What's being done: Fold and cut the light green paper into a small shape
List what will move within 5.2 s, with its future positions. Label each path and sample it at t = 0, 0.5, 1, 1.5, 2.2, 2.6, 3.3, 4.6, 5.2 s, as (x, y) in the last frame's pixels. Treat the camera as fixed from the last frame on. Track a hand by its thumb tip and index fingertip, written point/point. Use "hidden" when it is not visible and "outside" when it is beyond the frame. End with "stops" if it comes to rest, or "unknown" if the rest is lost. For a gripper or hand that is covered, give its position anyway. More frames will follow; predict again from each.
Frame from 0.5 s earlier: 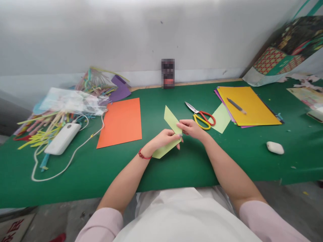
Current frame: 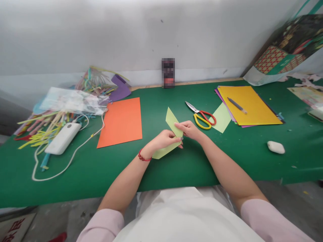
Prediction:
folded light green paper strip: (177, 132) (177, 133) (176, 133) (177, 133) (178, 134) (178, 134) (175, 132) (180, 121) (181, 118)
left hand: (183, 139)/(181, 146) (185, 140)/(184, 150) (182, 139)/(179, 150) (182, 139)/(180, 149) (187, 141)/(186, 147) (185, 141)/(185, 147) (181, 138)/(181, 146) (164, 125)/(159, 131) (175, 122)/(177, 123)
right hand: (174, 124)/(182, 134) (174, 126)/(180, 135) (172, 125)/(180, 135) (173, 125)/(180, 135) (175, 131)/(180, 136) (176, 129)/(178, 135) (171, 127)/(179, 133) (179, 115)/(186, 123) (182, 111)/(184, 121)

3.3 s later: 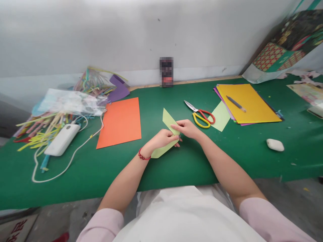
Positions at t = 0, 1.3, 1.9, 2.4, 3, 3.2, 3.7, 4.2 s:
folded light green paper strip: (174, 131) (179, 120) (180, 118) (184, 114) (176, 119) (175, 122) (178, 122) (179, 126)
left hand: (180, 137)/(180, 145) (163, 124)/(158, 131) (173, 122)/(176, 123) (171, 123)/(169, 118) (173, 122)/(172, 120) (174, 122)/(173, 121) (178, 130)/(173, 113) (176, 134)/(176, 128)
right hand: (170, 126)/(178, 132) (177, 114)/(185, 122) (180, 110)/(183, 120) (184, 107)/(188, 117) (175, 115)/(180, 123) (174, 116)/(179, 124) (177, 116)/(183, 123) (175, 120)/(182, 124)

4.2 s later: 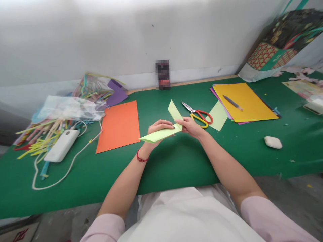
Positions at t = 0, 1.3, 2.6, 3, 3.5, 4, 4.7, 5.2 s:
left hand: (175, 135)/(174, 129) (173, 125)/(172, 119) (174, 126)/(171, 131) (174, 126)/(172, 134) (174, 126)/(171, 133) (173, 126)/(173, 134) (174, 130)/(172, 132) (173, 130)/(172, 134)
right hand: (173, 121)/(180, 125) (175, 116)/(182, 123) (171, 120)/(175, 127) (171, 121)/(176, 128) (172, 123)/(173, 127) (171, 125)/(172, 130) stops

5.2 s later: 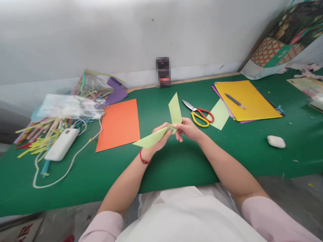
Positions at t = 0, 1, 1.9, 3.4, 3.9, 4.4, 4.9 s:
folded light green paper strip: (173, 126) (173, 126) (170, 123) (168, 130) (171, 126) stops
left hand: (173, 129)/(173, 133) (174, 127)/(174, 133) (175, 128)/(173, 131) (169, 120)/(168, 128) (169, 121)/(169, 126) (168, 122)/(175, 135) (169, 125)/(174, 134)
right hand: (172, 126)/(173, 130) (172, 125)/(174, 129) (170, 122)/(171, 123) (166, 133)/(168, 134) (170, 126)/(171, 125) stops

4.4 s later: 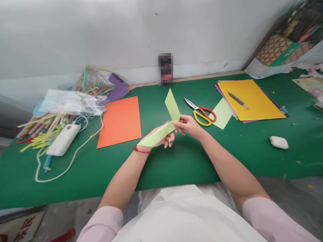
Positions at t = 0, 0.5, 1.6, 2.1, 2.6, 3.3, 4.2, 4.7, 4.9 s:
left hand: (169, 120)/(176, 133) (170, 123)/(175, 133) (169, 117)/(177, 129) (171, 121)/(175, 129) (172, 121)/(176, 130) (171, 119)/(177, 131) (177, 124)/(179, 129) (174, 117)/(179, 130) (177, 120)/(178, 128)

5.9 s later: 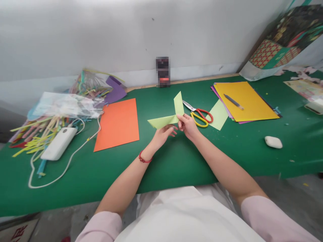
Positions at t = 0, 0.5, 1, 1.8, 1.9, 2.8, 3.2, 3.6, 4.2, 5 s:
folded light green paper strip: (176, 118) (172, 121) (171, 123) (172, 125) (173, 124) (175, 127) (173, 128) (175, 130) (174, 130) (173, 125)
left hand: (175, 126)/(175, 128) (171, 122)/(174, 131) (172, 124)/(174, 133) (170, 130)/(171, 133) (174, 135)/(175, 131) (174, 126)/(177, 137) (174, 125)/(179, 134) (177, 128)/(180, 135) (177, 127)/(179, 135) (173, 123)/(175, 131)
right hand: (175, 114)/(179, 119) (171, 119)/(173, 121) (170, 122)/(172, 126) (170, 125)/(173, 129) (172, 122)/(176, 126) (174, 126)/(175, 129) (173, 123)/(175, 125) (173, 125)/(179, 126) (171, 126)/(178, 126) (174, 118)/(177, 121)

